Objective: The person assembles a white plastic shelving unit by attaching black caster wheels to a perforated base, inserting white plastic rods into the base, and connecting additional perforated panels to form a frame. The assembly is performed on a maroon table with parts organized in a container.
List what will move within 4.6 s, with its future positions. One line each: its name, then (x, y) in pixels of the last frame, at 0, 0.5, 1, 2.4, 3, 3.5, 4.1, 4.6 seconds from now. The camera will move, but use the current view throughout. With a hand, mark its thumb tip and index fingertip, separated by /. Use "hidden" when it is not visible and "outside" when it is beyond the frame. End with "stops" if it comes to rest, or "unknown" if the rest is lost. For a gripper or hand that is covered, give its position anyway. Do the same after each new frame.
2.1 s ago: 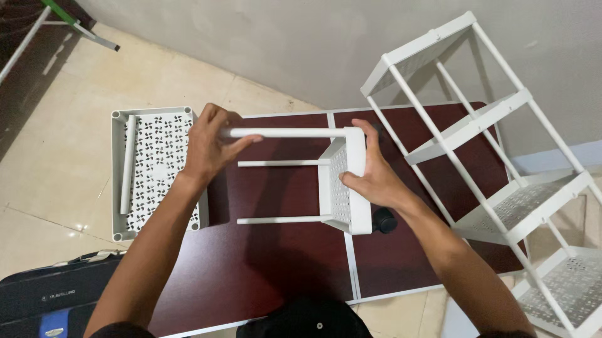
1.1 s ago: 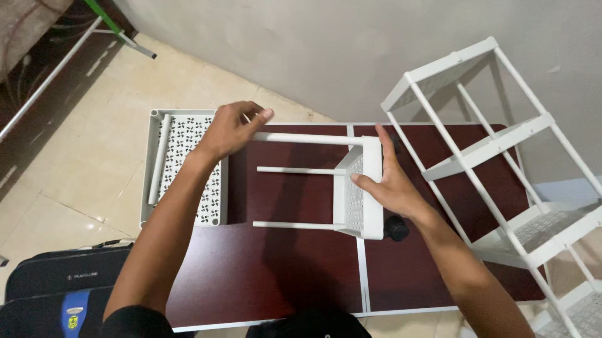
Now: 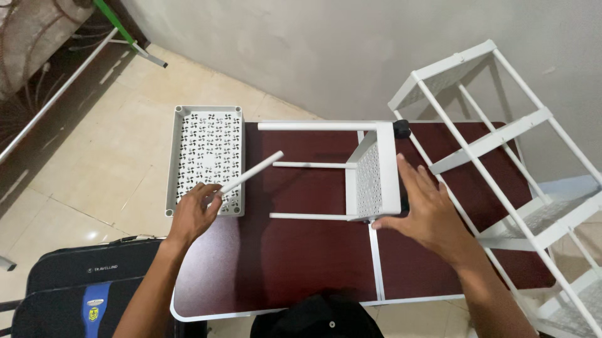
white shelf base with caster wheels and rods: (374, 173) (374, 162) (375, 159) (375, 153) (377, 154) (381, 154) (382, 153) (401, 159)
white plastic rod: (318, 126) (315, 116) (314, 114) (313, 109) (317, 105) (328, 98) (327, 99) (348, 103)
white plastic rod: (245, 177) (320, 197) (327, 199) (319, 188) (327, 184) (334, 179) (328, 180) (346, 177)
left hand: (219, 194)/(219, 187) (286, 200)/(290, 191) (297, 210)/(296, 194) (288, 201)/(262, 187) (295, 191)/(257, 199) (307, 180)/(277, 182) (228, 217)/(216, 201) (211, 217)/(216, 210)
right hand: (372, 229)/(397, 162) (380, 210)/(389, 163) (376, 205)/(388, 159) (374, 201)/(387, 159) (375, 203)/(387, 160) (380, 203)/(396, 157) (388, 199)/(399, 154) (406, 200)/(417, 158)

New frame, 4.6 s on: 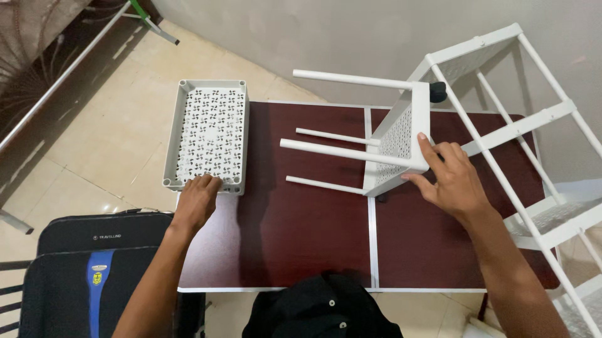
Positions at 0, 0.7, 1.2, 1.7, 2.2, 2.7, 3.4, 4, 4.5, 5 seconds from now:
white shelf base with caster wheels and rods: (403, 139) (414, 139) (410, 140) (409, 143) (410, 144) (412, 145) (410, 145) (401, 153) stops
white plastic rod: (352, 80) (362, 85) (354, 93) (355, 95) (357, 97) (356, 99) (356, 98) (347, 91) (345, 94) (344, 97)
white plastic rod: (344, 152) (361, 163) (359, 171) (359, 172) (351, 175) (351, 178) (351, 180) (348, 173) (350, 178) (350, 184)
white perforated shelf tray: (209, 135) (220, 116) (264, 150) (284, 147) (288, 146) (285, 143) (285, 143) (282, 134) stops
left hand: (212, 189)/(217, 184) (203, 94)/(197, 95) (246, 117)/(251, 120) (287, 136)/(280, 124) (283, 150)/(291, 150) (281, 147)/(290, 148) (285, 150)/(289, 153) (289, 115)/(271, 79) (295, 111)/(294, 78) (293, 114)/(281, 79)
right hand: (405, 182)/(419, 138) (422, 185)/(435, 144) (420, 188)/(431, 146) (409, 189)/(427, 151) (379, 186)/(376, 172) (376, 188)/(376, 174) (372, 183)/(372, 177) (380, 107)/(389, 79) (382, 103)/(373, 92) (380, 106)/(372, 94)

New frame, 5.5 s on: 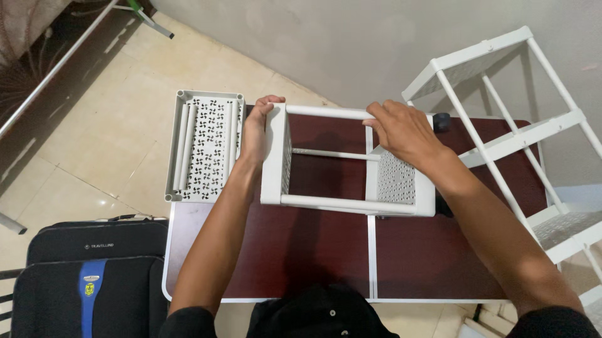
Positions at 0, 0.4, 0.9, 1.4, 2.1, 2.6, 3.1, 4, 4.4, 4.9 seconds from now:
white shelf base with caster wheels and rods: (403, 176) (404, 174) (402, 177) (410, 186) (380, 167) (383, 183) (383, 179) (417, 162) (402, 143) (385, 154)
white plastic rod: (340, 113) (339, 118) (341, 119) (358, 132) (327, 225) (329, 236) (330, 238) (338, 232) (321, 205) (310, 212)
white plastic rod: (346, 205) (350, 209) (347, 211) (352, 228) (333, 226) (322, 225) (324, 217) (333, 177) (322, 150) (312, 157)
white perforated shelf tray: (277, 154) (278, 161) (276, 162) (279, 175) (273, 160) (278, 167) (276, 170) (281, 152) (278, 137) (255, 157)
left hand: (269, 105)/(280, 99) (279, 103)/(287, 113) (282, 100)/(288, 106) (288, 120)/(288, 121) (272, 201)/(264, 182) (273, 155)/(256, 140) (298, 122)/(278, 96) (296, 160)/(269, 113) (289, 173)/(265, 127) (253, 147)/(255, 150)
right hand: (365, 122)/(374, 114) (361, 122)/(372, 121) (361, 123)/(367, 110) (392, 149)/(419, 127) (371, 229)/(382, 200) (382, 144)/(393, 120) (347, 117)/(343, 104) (376, 153)/(362, 131) (359, 174)/(351, 153) (332, 218)/(323, 195)

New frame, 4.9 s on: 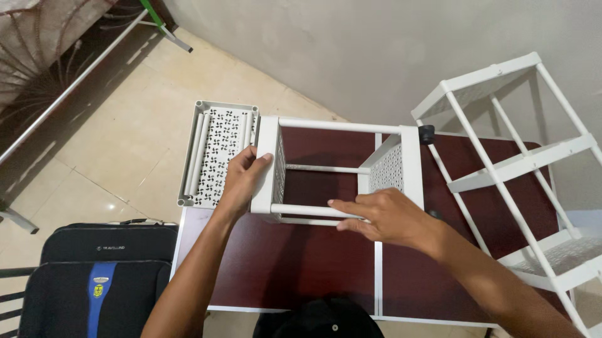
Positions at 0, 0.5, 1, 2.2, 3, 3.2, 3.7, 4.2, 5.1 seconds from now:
white shelf base with caster wheels and rods: (395, 169) (398, 184) (404, 197) (410, 212) (416, 202) (414, 183) (422, 178) (439, 181) (454, 170)
white plastic rod: (320, 223) (325, 220) (332, 223) (339, 243) (340, 249) (341, 232) (344, 220) (358, 220) (364, 218)
white plastic rod: (324, 169) (326, 165) (333, 169) (337, 187) (343, 194) (343, 178) (353, 168) (367, 169) (375, 161)
white perforated shelf tray: (269, 167) (273, 166) (280, 178) (287, 201) (298, 190) (300, 181) (312, 165) (331, 165) (339, 158)
white plastic rod: (241, 137) (241, 137) (241, 137) (241, 137) (241, 137) (241, 137) (241, 137) (233, 156) (228, 158)
left hand: (267, 157)/(269, 160) (277, 151)/(277, 154) (275, 120)/(289, 119) (302, 153)/(295, 148) (227, 177)/(225, 177) (233, 189)/(226, 187) (231, 184)/(229, 175) (242, 189)/(233, 180) (212, 182)/(200, 179)
right hand: (342, 229)/(334, 207) (354, 137)/(349, 123) (341, 145)/(348, 135) (390, 165)/(405, 137) (425, 182)/(449, 150) (426, 158)/(448, 127) (438, 155)/(457, 126) (457, 164)/(480, 139) (343, 196)/(352, 149)

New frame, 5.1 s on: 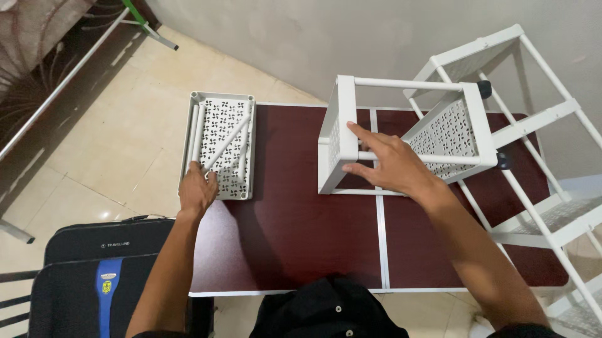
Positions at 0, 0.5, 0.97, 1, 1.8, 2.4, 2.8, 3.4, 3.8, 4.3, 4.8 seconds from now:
white shelf base with caster wheels and rods: (451, 136) (454, 127) (447, 121) (447, 120) (447, 119) (446, 121) (447, 118) (448, 132) (452, 139) stops
white plastic rod: (367, 192) (369, 182) (369, 171) (369, 170) hidden hidden (373, 168) (355, 187) (362, 195) stops
white plastic rod: (373, 138) (377, 132) (373, 123) (373, 122) (372, 124) (370, 124) (373, 120) hidden hidden hidden (393, 147)
white plastic rod: (227, 145) (289, 93) (292, 89) (292, 88) (294, 93) (297, 92) (300, 82) (282, 79) stops
white plastic rod: (244, 141) (244, 141) (244, 141) (244, 141) (244, 141) (244, 141) (244, 141) (245, 134) (232, 145) (293, 161) (293, 165)
left hand: (211, 172)/(199, 170) (266, 106)/(239, 116) (272, 97)/(247, 103) (272, 96)/(247, 102) (274, 102)/(246, 102) (284, 97)/(241, 104) (287, 85)/(258, 83) (247, 169)/(235, 161) (214, 167)/(205, 169) (264, 168)/(243, 172) (267, 172)/(241, 172)
right hand: (345, 171)/(351, 125) (357, 85)/(363, 66) (351, 88)/(352, 74) (351, 88)/(352, 75) (359, 104)/(345, 85) (363, 98)/(347, 82) (367, 90)/(359, 63) (343, 181)/(352, 126) (344, 180)/(354, 127) (343, 176)/(355, 124) (341, 180)/(353, 131)

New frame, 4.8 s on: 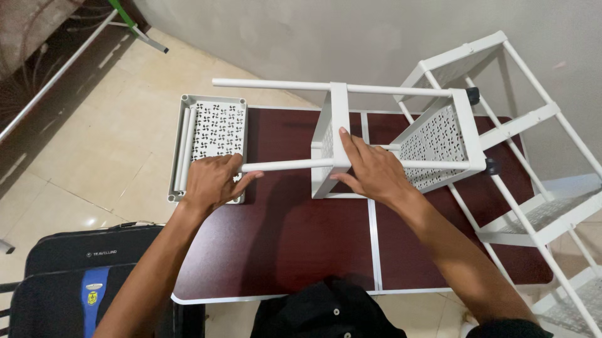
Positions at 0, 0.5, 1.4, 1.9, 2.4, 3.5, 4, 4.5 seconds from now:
white shelf base with caster wheels and rods: (440, 141) (438, 142) (442, 142) (447, 131) (429, 159) (413, 158) (448, 156) (430, 137)
white plastic rod: (356, 195) (352, 195) (344, 193) (363, 189) (346, 220) (399, 216) (430, 138) (403, 84)
white plastic rod: (384, 146) (373, 146) (369, 142) (359, 160) (348, 176) hidden (389, 215) (400, 172)
white perforated shelf tray: (331, 141) (328, 143) (332, 142) (336, 129) (316, 142) (321, 161) (332, 152) (324, 127)
white plastic rod: (271, 84) (269, 90) (272, 92) (279, 71) (265, 64) (261, 129) (261, 150) (236, 176)
white plastic rod: (285, 165) (282, 166) (286, 171) (274, 141) (250, 102) (258, 97) (260, 93) (256, 121)
left hand: (259, 172)/(232, 173) (262, 168)/(230, 170) (272, 176)/(241, 183) (223, 160)/(217, 153) (317, 188)/(312, 185) (319, 173)/(315, 184) (346, 204)/(341, 182) (304, 140)/(303, 146)
right hand: (334, 180)/(345, 131) (332, 183)/(341, 134) (333, 186)/(343, 139) (341, 162)/(350, 113) (325, 140)/(334, 94) (364, 226)/(346, 203) (369, 160)/(385, 113) (372, 182)/(369, 148)

